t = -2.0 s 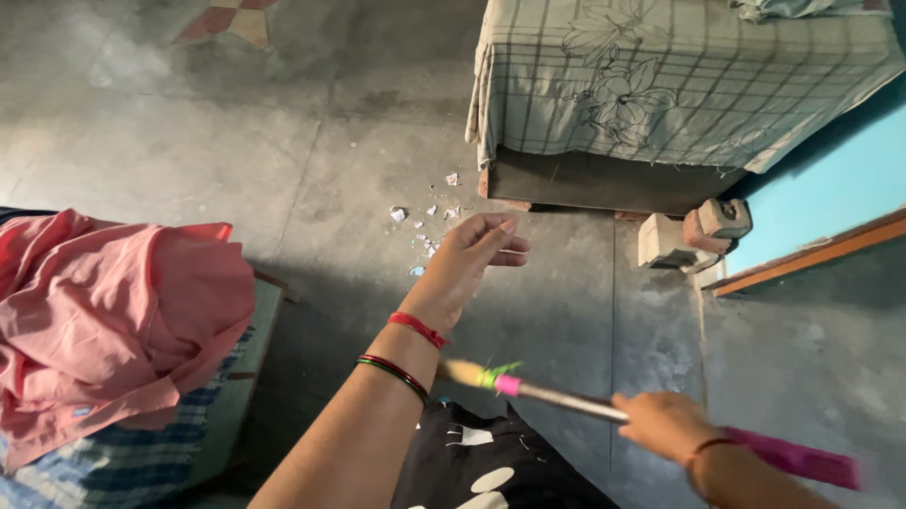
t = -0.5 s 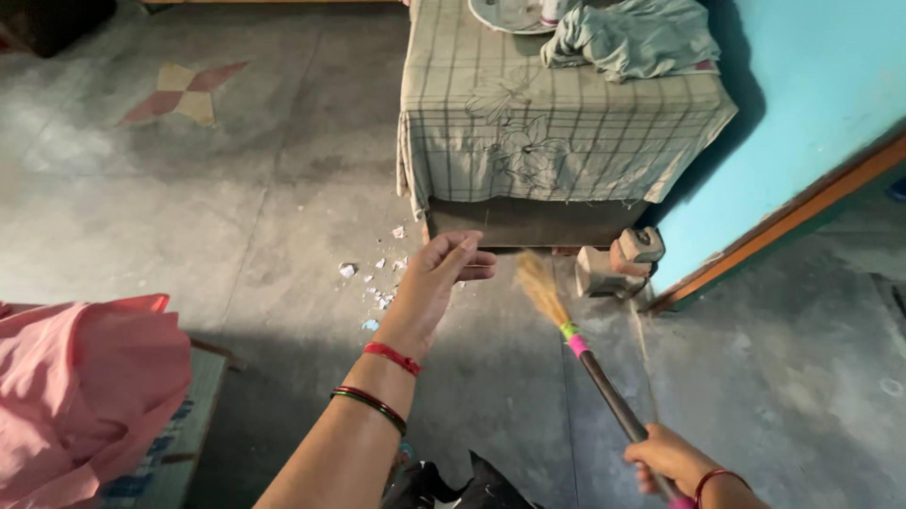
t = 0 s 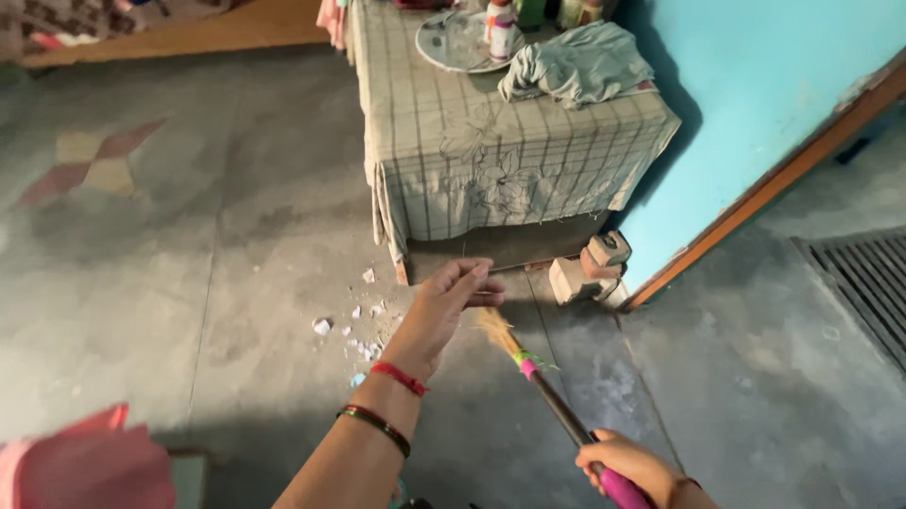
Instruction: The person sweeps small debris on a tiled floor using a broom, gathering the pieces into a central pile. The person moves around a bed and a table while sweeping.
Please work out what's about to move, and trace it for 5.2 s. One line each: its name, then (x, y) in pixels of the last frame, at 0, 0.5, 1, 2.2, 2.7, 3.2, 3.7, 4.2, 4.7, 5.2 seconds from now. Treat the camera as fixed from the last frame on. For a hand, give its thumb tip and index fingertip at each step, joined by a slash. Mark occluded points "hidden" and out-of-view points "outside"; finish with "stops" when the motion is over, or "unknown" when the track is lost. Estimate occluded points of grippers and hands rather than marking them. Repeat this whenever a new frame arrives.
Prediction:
grass broom with pink handle: (559, 407) (558, 367) (556, 389) (583, 368) (558, 383) (528, 382) (559, 401) (397, 420) (387, 471) (398, 460)
left hand: (479, 271)/(491, 269) (419, 278)/(436, 281) (434, 268)/(451, 271) (424, 289)/(439, 290) (414, 288)/(427, 283) (402, 299)/(416, 293) (360, 294)/(381, 292) (175, 326)/(215, 318) (117, 357)/(165, 347) (135, 355)/(183, 346)
right hand: (582, 461)/(588, 461) (545, 406)/(557, 398) (589, 477)/(592, 440) (618, 428)/(615, 398) (616, 442)/(598, 402) (562, 443)/(557, 412) (558, 447)/(564, 445) (404, 465)/(413, 466) (375, 498)/outside (392, 485)/(391, 497)

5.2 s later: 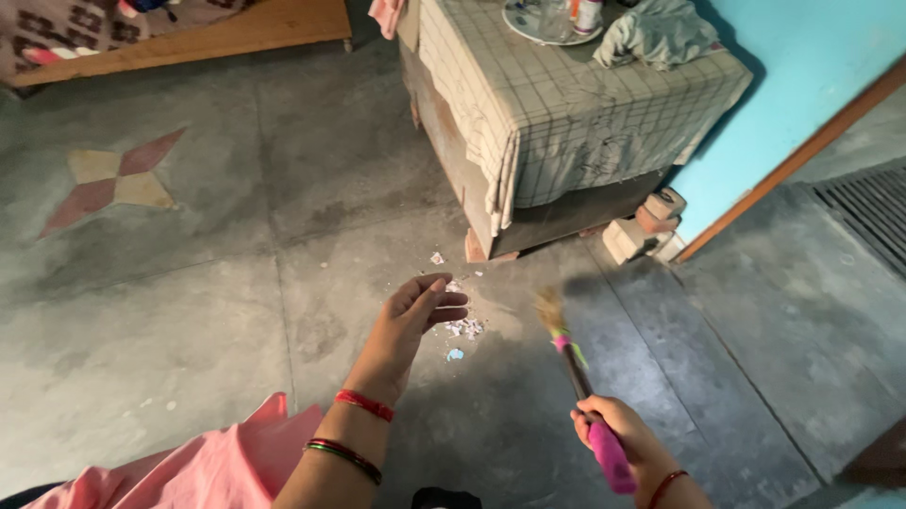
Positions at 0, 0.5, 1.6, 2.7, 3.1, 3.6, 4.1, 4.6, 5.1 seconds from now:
grass broom with pink handle: (579, 380) (539, 379) (600, 318) (513, 334) (554, 355) (485, 389) (511, 390) (479, 359) (391, 416)
pile of paper scraps and dust: (457, 320) (457, 320) (457, 320) (475, 302) (470, 301) (408, 308) (363, 309) stops
left hand: (437, 282)/(452, 278) (423, 284)/(437, 278) (472, 280)/(477, 275) (455, 303)/(460, 298) (437, 286)/(445, 284) (341, 315)/(362, 307) (338, 320)/(362, 311) (331, 317)/(357, 311) (268, 327)/(297, 317)
right hand: (581, 400)/(580, 412) (561, 404)/(560, 416) (592, 339)/(595, 346) (529, 360)/(530, 359) (547, 371)/(549, 377) (477, 400)/(481, 407) (496, 394)/(501, 400) (493, 378)/(493, 389) (372, 397)/(382, 403)

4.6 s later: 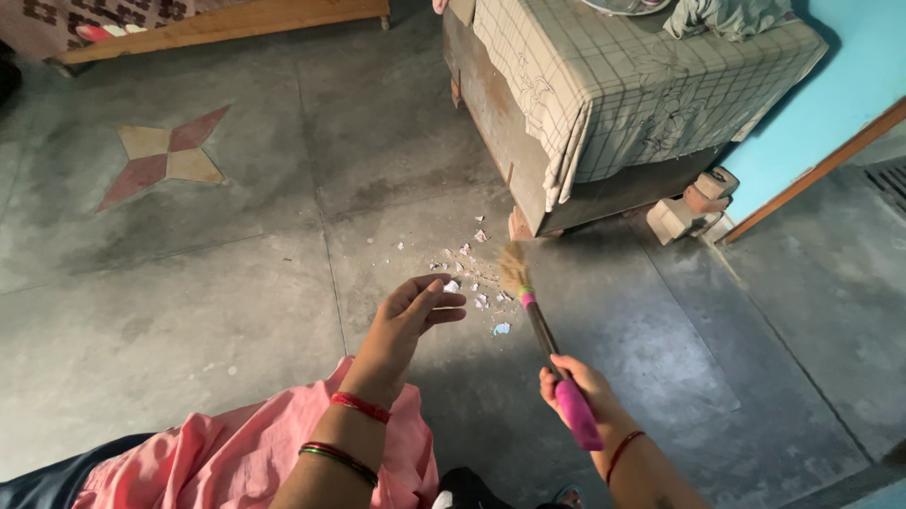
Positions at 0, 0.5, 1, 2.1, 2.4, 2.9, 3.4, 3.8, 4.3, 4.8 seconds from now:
grass broom with pink handle: (544, 336) (463, 388) (494, 375) (476, 376) (478, 360) (490, 370) (555, 382) (553, 409) (523, 360) (509, 369)
pile of paper scraps and dust: (476, 279) (476, 279) (476, 279) (476, 279) (435, 268) (429, 263) (429, 263) (429, 263) (429, 263) (436, 251)
left hand: (433, 284)/(451, 280) (373, 291)/(393, 284) (371, 286)/(393, 278) (376, 292)/(398, 286) (372, 296)/(393, 288) (377, 297)/(397, 290) (387, 295)/(407, 290) (388, 293)/(409, 287) (372, 298)/(394, 291) (390, 295)/(408, 288)
right hand: (558, 355)/(557, 367) (444, 369)/(454, 374) (475, 372)/(483, 381) (464, 382)/(475, 394) (465, 373)/(480, 390) (483, 377)/(492, 387) (531, 377)/(533, 381) (523, 404)/(527, 409) (517, 378)/(519, 387) (507, 403)/(516, 407)

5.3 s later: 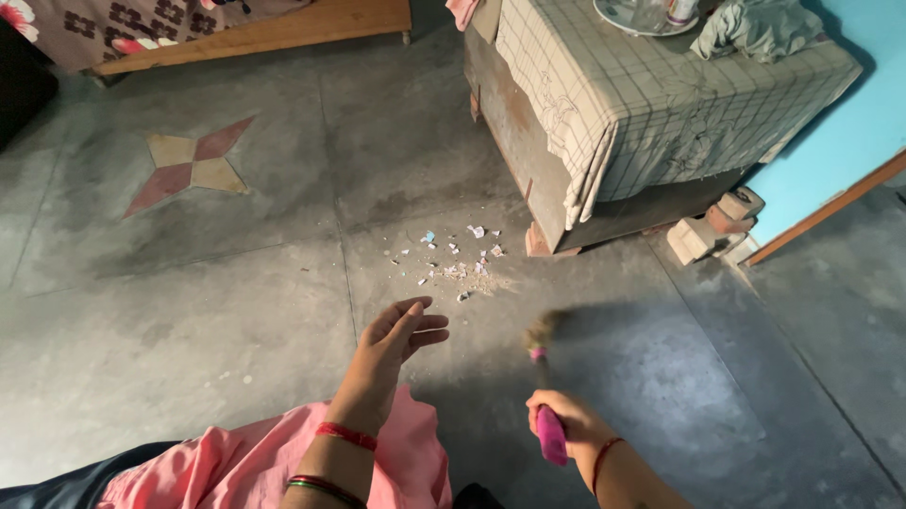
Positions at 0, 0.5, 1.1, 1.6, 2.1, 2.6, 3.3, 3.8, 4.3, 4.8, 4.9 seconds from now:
grass broom with pink handle: (544, 379) (572, 350) (602, 323) (583, 313) (566, 305) (595, 303) (628, 238) (630, 259) (629, 275) (595, 256) (598, 269)
pile of paper scraps and dust: (462, 264) (462, 264) (462, 264) (455, 262) (439, 253) stops
left hand: (413, 309)/(430, 302) (432, 287)/(444, 281) (516, 262)/(515, 260) (528, 272)/(523, 270) (477, 290)/(477, 283) (486, 273)/(485, 267) (564, 225)/(553, 220) (577, 212)/(563, 211) (597, 186)/(582, 187) (567, 199)/(551, 201) (570, 198)/(553, 200)
right hand: (532, 398)/(542, 411) (557, 372)/(563, 378) (585, 332)/(586, 337) (598, 340)/(598, 336) (569, 323)/(574, 335) (635, 304)/(630, 286) (660, 237)/(652, 226) (658, 248)/(649, 237) (655, 264)/(643, 250) (621, 256)/(616, 244) (626, 266)/(618, 255)

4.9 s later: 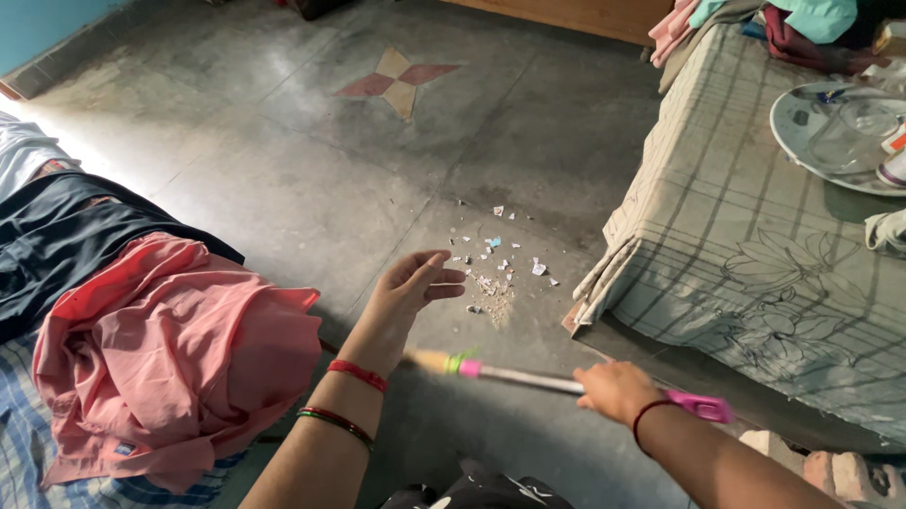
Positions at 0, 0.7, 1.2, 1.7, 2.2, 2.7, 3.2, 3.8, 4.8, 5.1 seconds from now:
grass broom with pink handle: (552, 382) (531, 363) (524, 378) (517, 383) (543, 381) (523, 438) (562, 445) (527, 435) (476, 331) (486, 338)
pile of paper scraps and dust: (494, 270) (494, 270) (494, 270) (494, 270) (494, 270) (494, 270) (482, 238) (459, 228) (428, 234) (406, 221)
left hand: (437, 259)/(450, 256) (387, 273)/(401, 268) (351, 275)/(368, 271) (379, 262)/(395, 259) (418, 224)/(438, 230) (413, 211)/(435, 222) (417, 211)/(440, 221) (396, 210)/(421, 219) (303, 206)/(332, 213) (322, 205)/(347, 213)
right hand: (582, 405)/(589, 388) (561, 383)/(569, 367) (553, 393)/(559, 377) (546, 399)/(553, 380) (563, 422)/(584, 426) (528, 501)/(550, 505) outside (530, 496)/outside (464, 341)/(465, 355) (470, 342)/(468, 349)

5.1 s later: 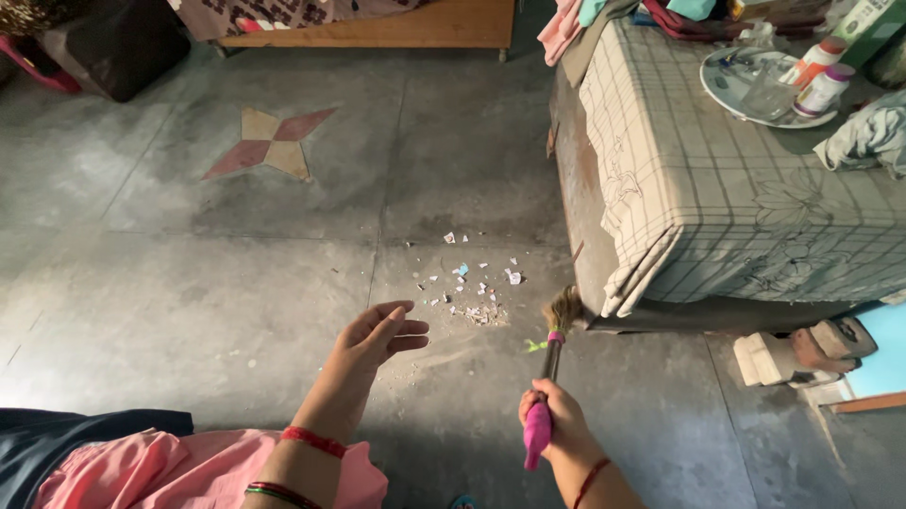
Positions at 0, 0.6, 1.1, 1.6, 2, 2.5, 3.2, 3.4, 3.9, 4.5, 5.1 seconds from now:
grass broom with pink handle: (549, 369) (518, 386) (525, 371) (507, 370) (546, 354) (552, 320) (626, 279) (638, 280) (638, 234) (619, 238) (615, 252)
pile of paper scraps and dust: (470, 287) (470, 287) (470, 287) (452, 288) (472, 283) (472, 283) (472, 283) (472, 283) (497, 278) (504, 261) (554, 236)
left hand: (397, 313)/(412, 308) (389, 312)/(407, 306) (382, 301)/(402, 294) (388, 296)/(406, 291) (410, 291)/(423, 286) (436, 285)/(444, 279) (531, 247)/(530, 240) (539, 254)/(537, 246) (540, 257)/(535, 251) (539, 256)/(534, 252) (529, 263)/(525, 258)
right hand: (536, 380)/(536, 388) (494, 399)/(496, 404) (515, 402)/(520, 402) (511, 396)/(512, 402) (532, 365)/(534, 375) (528, 322)/(528, 325) (673, 267)/(658, 252) (674, 254)/(660, 243) (682, 230)/(671, 219) (648, 235)/(643, 231) (644, 256)/(641, 246)

